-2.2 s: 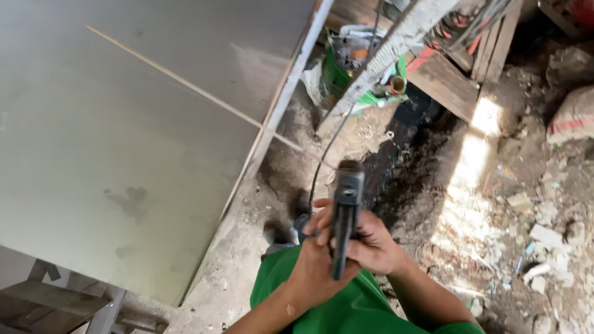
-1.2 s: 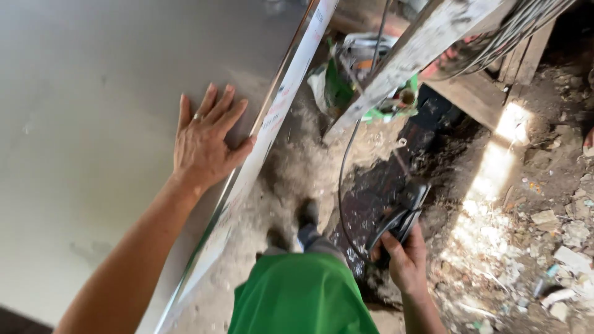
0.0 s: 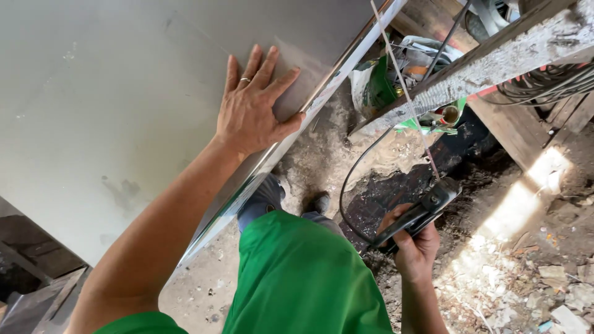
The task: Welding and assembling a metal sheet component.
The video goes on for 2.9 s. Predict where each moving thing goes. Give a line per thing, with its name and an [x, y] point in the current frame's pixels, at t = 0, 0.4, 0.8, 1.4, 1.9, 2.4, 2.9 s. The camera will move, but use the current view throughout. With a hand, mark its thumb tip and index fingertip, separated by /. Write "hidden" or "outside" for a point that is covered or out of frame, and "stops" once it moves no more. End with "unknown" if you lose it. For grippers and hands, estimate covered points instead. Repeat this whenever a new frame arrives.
black electrode holder with welding rod: [422, 212] [427, 198] [404, 180] [377, 76] [318, 40] [303, 53] [382, 71]
left hand: [303, 120]/[299, 72] [298, 112]/[289, 70] [300, 93]/[288, 67] [293, 96]/[274, 67] [265, 121]/[238, 98] [255, 125]/[233, 107] [248, 119]/[223, 105]
right hand: [396, 230]/[398, 214] [404, 209]/[408, 198] [388, 194]/[395, 185] [346, 97]/[355, 66] [298, 79]/[291, 49] [299, 80]/[285, 49] [355, 98]/[357, 90]

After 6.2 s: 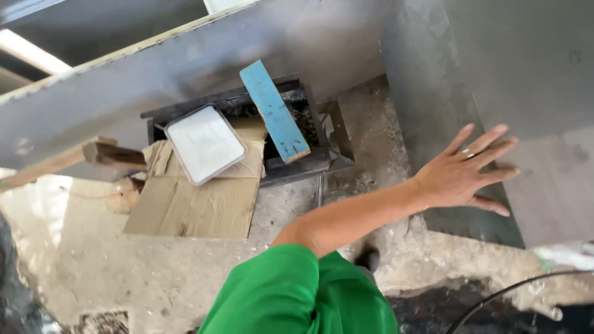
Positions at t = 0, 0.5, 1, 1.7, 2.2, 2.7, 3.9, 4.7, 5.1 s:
ball-peen hammer with steel handle: outside outside outside outside outside outside outside outside [557, 143]
left hand: [503, 213]/[514, 165] [508, 209]/[525, 186] [519, 273]/[572, 236] [523, 79]/[518, 47] outside [528, 22]/outside [558, 252]/[534, 224] unknown

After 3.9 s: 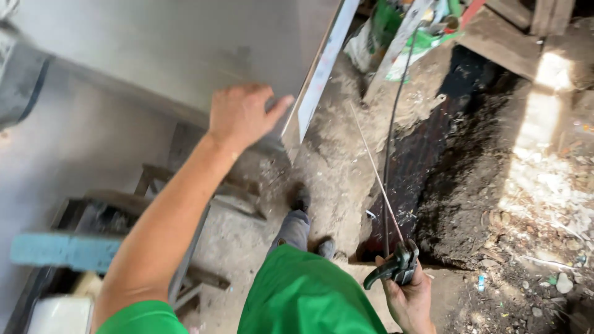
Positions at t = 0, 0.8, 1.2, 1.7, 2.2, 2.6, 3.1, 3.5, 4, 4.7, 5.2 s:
black electrode holder with welding rod: [398, 264] [381, 299] [387, 281] [381, 288] [367, 281] [366, 285] [366, 287] [365, 290] [374, 294] [366, 293] [365, 293]
ball-peen hammer with steel handle: hidden outside [258, 23] [232, 70] [241, 131] [234, 132] [251, 134] [243, 132] [246, 129] stops
right hand: [379, 268]/[386, 265] [359, 285]/[370, 289] [366, 270]/[372, 265] [362, 275]/[375, 274] [365, 294]/[364, 280] [359, 296]/[362, 280] [359, 296]/[363, 278] [362, 301]/[364, 283] [368, 302]/[374, 283] [356, 300]/[363, 286] [357, 300]/[363, 287]

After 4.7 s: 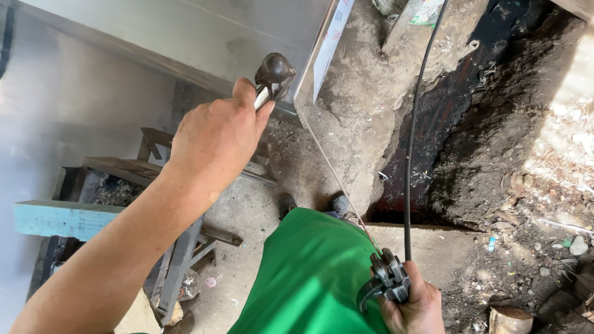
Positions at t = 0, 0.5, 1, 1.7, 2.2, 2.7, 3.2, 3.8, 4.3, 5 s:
right hand: [376, 285]/[384, 271] [377, 285]/[384, 272] [379, 287]/[386, 272] [381, 287]/[389, 268] [386, 290]/[382, 268] stops

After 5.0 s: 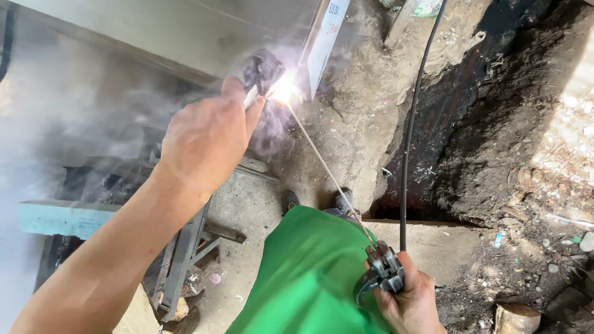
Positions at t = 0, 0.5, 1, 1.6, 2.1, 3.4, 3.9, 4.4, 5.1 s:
black electrode holder with welding rod: [384, 270] [398, 262] [418, 247] [421, 227] [438, 209] [388, 164] [407, 134] [432, 135] [501, 180]
ball-peen hammer with steel handle: [251, 95] [251, 92] [252, 105] [221, 113] [210, 36] [76, 173] stops
left hand: [258, 105]/[232, 100] [259, 102]/[230, 103] [262, 112]/[234, 116] [236, 118]/[208, 122] [238, 36]/[211, 29] [258, 116]/[228, 99] [239, 127]/[218, 121] [240, 128]/[222, 122] [239, 124]/[220, 118]
right hand: [381, 281]/[379, 258] [385, 273]/[391, 251] [397, 254]/[409, 237] [403, 236]/[413, 219] [415, 220]/[425, 207] [376, 182]/[384, 153] [397, 163]/[392, 133] [426, 166]/[419, 130] [501, 213]/[512, 141]

